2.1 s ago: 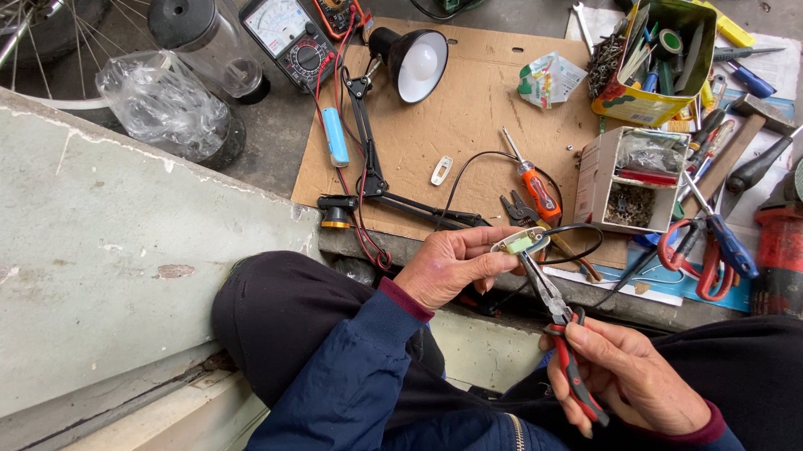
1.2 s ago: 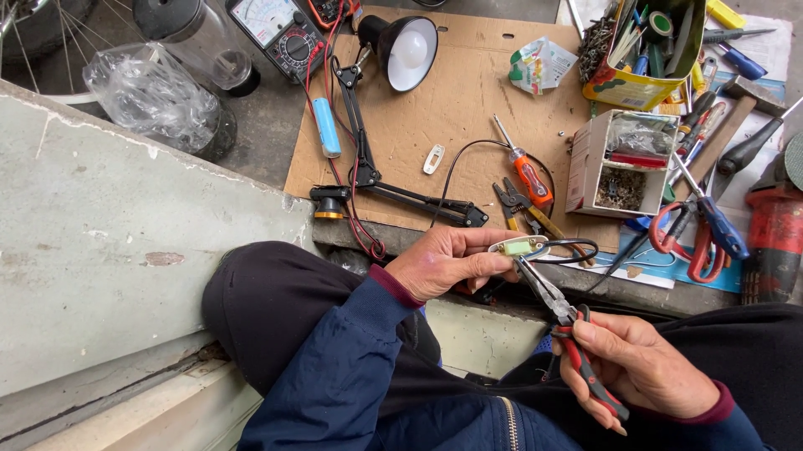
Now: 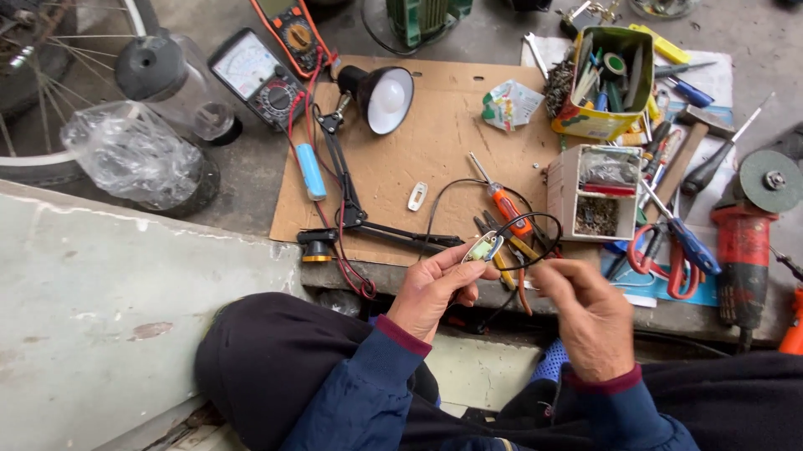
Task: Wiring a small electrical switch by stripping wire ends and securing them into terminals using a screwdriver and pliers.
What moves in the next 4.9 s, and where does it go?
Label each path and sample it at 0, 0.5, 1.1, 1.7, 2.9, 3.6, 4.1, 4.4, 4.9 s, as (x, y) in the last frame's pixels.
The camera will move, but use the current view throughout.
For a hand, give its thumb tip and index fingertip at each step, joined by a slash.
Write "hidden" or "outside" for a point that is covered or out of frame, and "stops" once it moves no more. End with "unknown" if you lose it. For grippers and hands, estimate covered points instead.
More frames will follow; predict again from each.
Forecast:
inline switch body with green rocker: (483, 248) (496, 260) (497, 262) (494, 264) (492, 270) (489, 270) (486, 263) (479, 253) (488, 263)
left hand: (482, 266)/(483, 244) (494, 278)/(492, 246) (493, 284)/(498, 248) (493, 281)/(492, 251) (503, 285)/(497, 255) (495, 282)/(493, 256) (490, 275)/(485, 250) (487, 266)/(480, 243) (481, 280)/(488, 256)
right hand: (538, 272)/(536, 261) (511, 274)/(509, 258) (514, 271)/(505, 263) (510, 270)/(505, 261) (517, 249)/(518, 253) (509, 256)/(509, 257) (508, 270)/(505, 250) (517, 261)/(499, 257) (513, 276)/(497, 251)

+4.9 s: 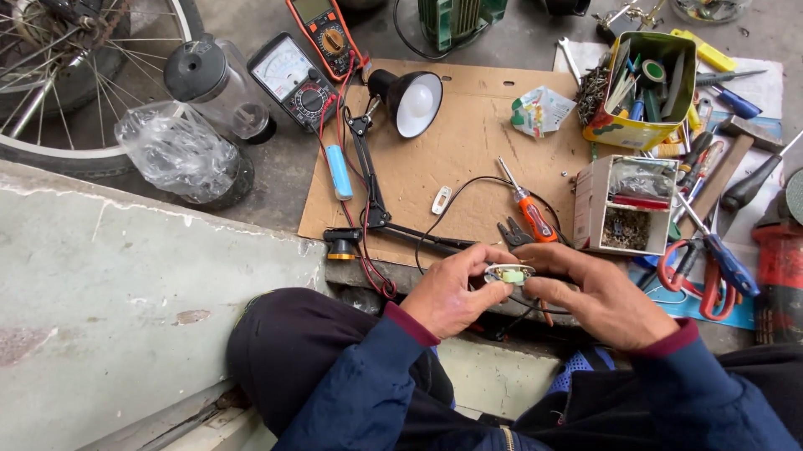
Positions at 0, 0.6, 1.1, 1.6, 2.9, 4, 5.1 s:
inline switch body with green rocker: (509, 273) (518, 271) (533, 274) (527, 280) (462, 259) (471, 247) (454, 257)
black power cord: (486, 178) (487, 179) (495, 173) (484, 165) (450, 164) (457, 159) (445, 155)
left hand: (502, 290)/(510, 266) (509, 291)/(512, 252) (498, 261)/(504, 272) (500, 268)/(500, 264) (440, 254)/(460, 251) (471, 255)/(460, 232) (454, 266)/(451, 249)
right hand: (535, 288)/(519, 261) (527, 288)/(513, 290) (542, 292)/(529, 285) (536, 298)/(525, 299) (463, 269)/(460, 275) (510, 264)/(503, 260) (452, 194)/(438, 189)

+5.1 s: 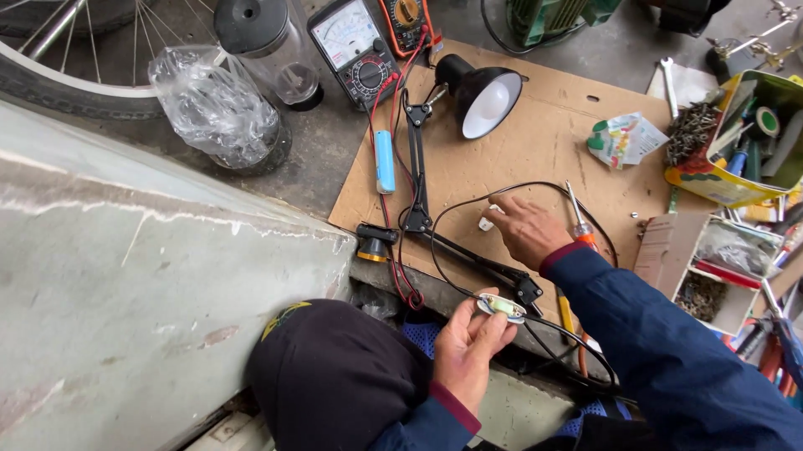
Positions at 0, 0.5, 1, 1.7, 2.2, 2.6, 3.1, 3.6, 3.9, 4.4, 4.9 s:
inline switch body with green rocker: (501, 307) (506, 302) (512, 314) (525, 329) (532, 335) (535, 338) (524, 332) (526, 332) (525, 333) (524, 336) (518, 332)
white switch cover: (488, 220) (545, 218) (533, 311) (528, 324) (535, 333) (540, 334) (527, 330) (529, 330) (527, 330) (525, 333) (519, 329)
black power cord: (514, 187) (510, 186) (528, 204) (529, 210) (530, 211) (527, 207) (529, 208) (520, 210) (519, 208) (537, 209) (545, 205)
left hand: (501, 321)/(496, 294) (506, 314)/(500, 287) (524, 328)/(515, 301) (531, 343)/(521, 312) (531, 346)/(521, 304) (526, 344)/(523, 303) (536, 347)/(530, 312) (537, 350)/(526, 312) (524, 338)/(525, 308) (517, 327)/(522, 307) (505, 322)/(508, 306)
right hand: (501, 223)/(486, 213) (540, 228)/(541, 220) (531, 322)/(525, 284) (536, 350)/(534, 310) (545, 353)/(540, 317) (542, 354)/(544, 324) (539, 350)/(538, 331) (541, 360)/(545, 326) (531, 358)/(541, 325) (557, 361)/(551, 351) (550, 355)/(542, 353)

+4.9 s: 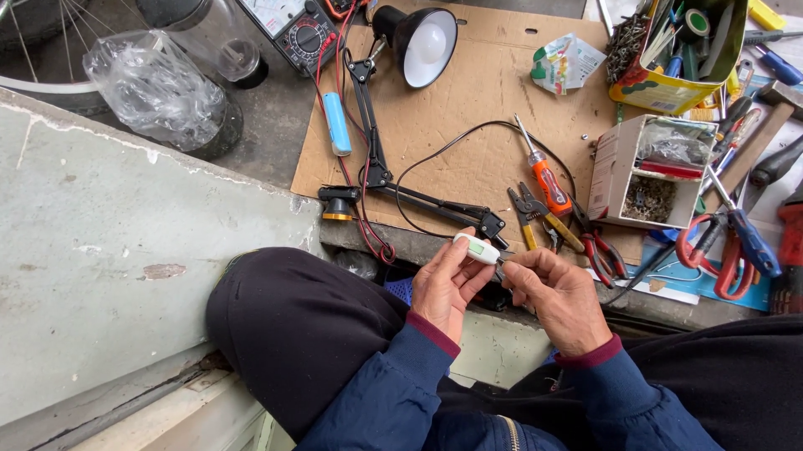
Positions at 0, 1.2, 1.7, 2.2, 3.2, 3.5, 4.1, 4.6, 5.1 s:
inline switch body with green rocker: (477, 251) (481, 251) (489, 254) (493, 256) (497, 256) (495, 255) (496, 258) (504, 263) (508, 263)
white switch cover: (478, 248) (482, 248) (490, 250) (495, 254) (498, 254) (498, 249) (499, 252) (508, 258) (513, 258)
left hand: (462, 242)/(468, 231) (470, 243)/(468, 227) (463, 235)/(484, 228) (479, 243)/(484, 236) (481, 245)/(488, 237) (478, 245)/(487, 234) (476, 251)/(487, 235) (497, 271)/(495, 244) (506, 271)/(502, 249)
right hand: (507, 264)/(501, 266) (510, 258)/(504, 247) (512, 258)/(508, 252) (510, 263)/(505, 249) (517, 265)/(511, 252) (509, 270)/(512, 248) (510, 274)/(513, 250) (531, 282)/(521, 256) (524, 286)/(517, 259)

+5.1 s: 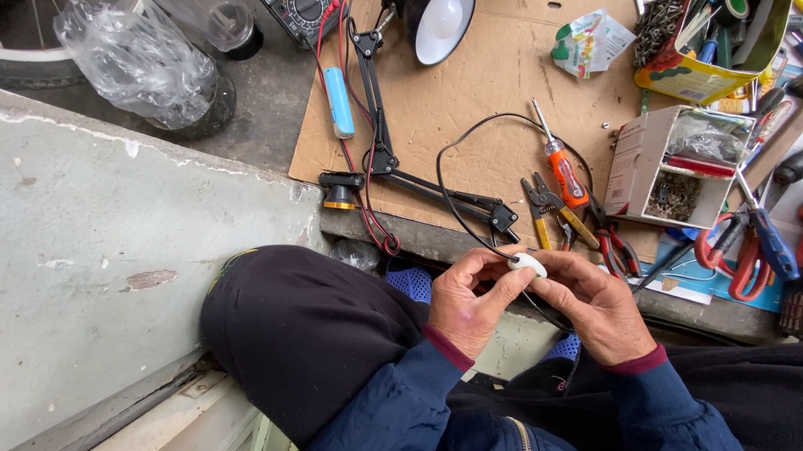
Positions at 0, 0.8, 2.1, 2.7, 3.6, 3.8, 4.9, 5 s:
inline switch body with green rocker: (526, 268) (535, 278) (489, 245) (494, 259) (493, 257) (493, 259) (500, 259) (502, 259)
white switch cover: (531, 263) (538, 275) (497, 240) (500, 254) (501, 253) (501, 253) (506, 257) (507, 256)
black power cord: (496, 115) (496, 106) (506, 96) (513, 98) (518, 96) (514, 96) (503, 101) (502, 101)
left hand: (526, 279)/(521, 254) (543, 291)/(543, 260) (486, 251)/(486, 236) (486, 256)/(484, 241) (487, 259)/(487, 241) (488, 260)/(487, 242) (503, 271)/(494, 247) (508, 272)/(497, 248)
right hand: (540, 291)/(532, 261) (546, 292)/(536, 257) (508, 266)/(505, 245) (504, 259)/(508, 236) (504, 261)/(508, 236) (505, 260)/(508, 234) (504, 289)/(509, 242) (508, 286)/(513, 242)

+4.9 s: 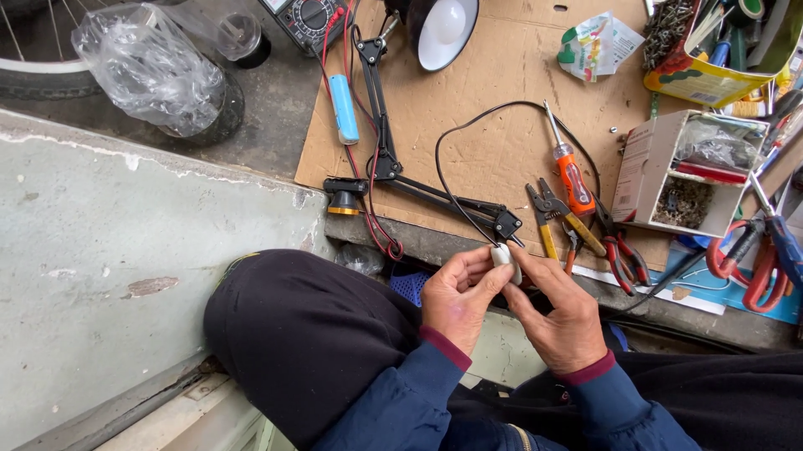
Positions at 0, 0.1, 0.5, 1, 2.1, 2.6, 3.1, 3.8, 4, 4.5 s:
inline switch body with green rocker: (502, 263) (504, 263) (518, 264) (518, 272) (543, 296) (541, 297) (554, 299) (546, 273) (538, 269) (537, 275)
white switch cover: (508, 261) (509, 260) (522, 261) (522, 268) (549, 291) (546, 291) (559, 293) (550, 268) (543, 264) (545, 271)
black power cord: (504, 105) (503, 105) (497, 109) (497, 106) (497, 130) (494, 130) (503, 136) (501, 126) (508, 120) (513, 111)
left hand: (505, 274)/(496, 250) (510, 276)/(499, 252) (502, 256)/(503, 249) (499, 259)/(503, 254) (514, 274)/(516, 268) (539, 307)/(532, 268) (555, 319)/(540, 298) (543, 295)/(531, 260) (529, 285)/(522, 255) (535, 283)/(527, 250)
right hand: (506, 293)/(511, 245) (510, 290)/(514, 245) (517, 287)/(522, 249) (525, 293)/(520, 253) (568, 288)/(542, 264) (568, 287)/(530, 267) (567, 325)/(558, 279) (557, 297)/(563, 259) (545, 300)/(552, 255) (546, 283)/(542, 264)

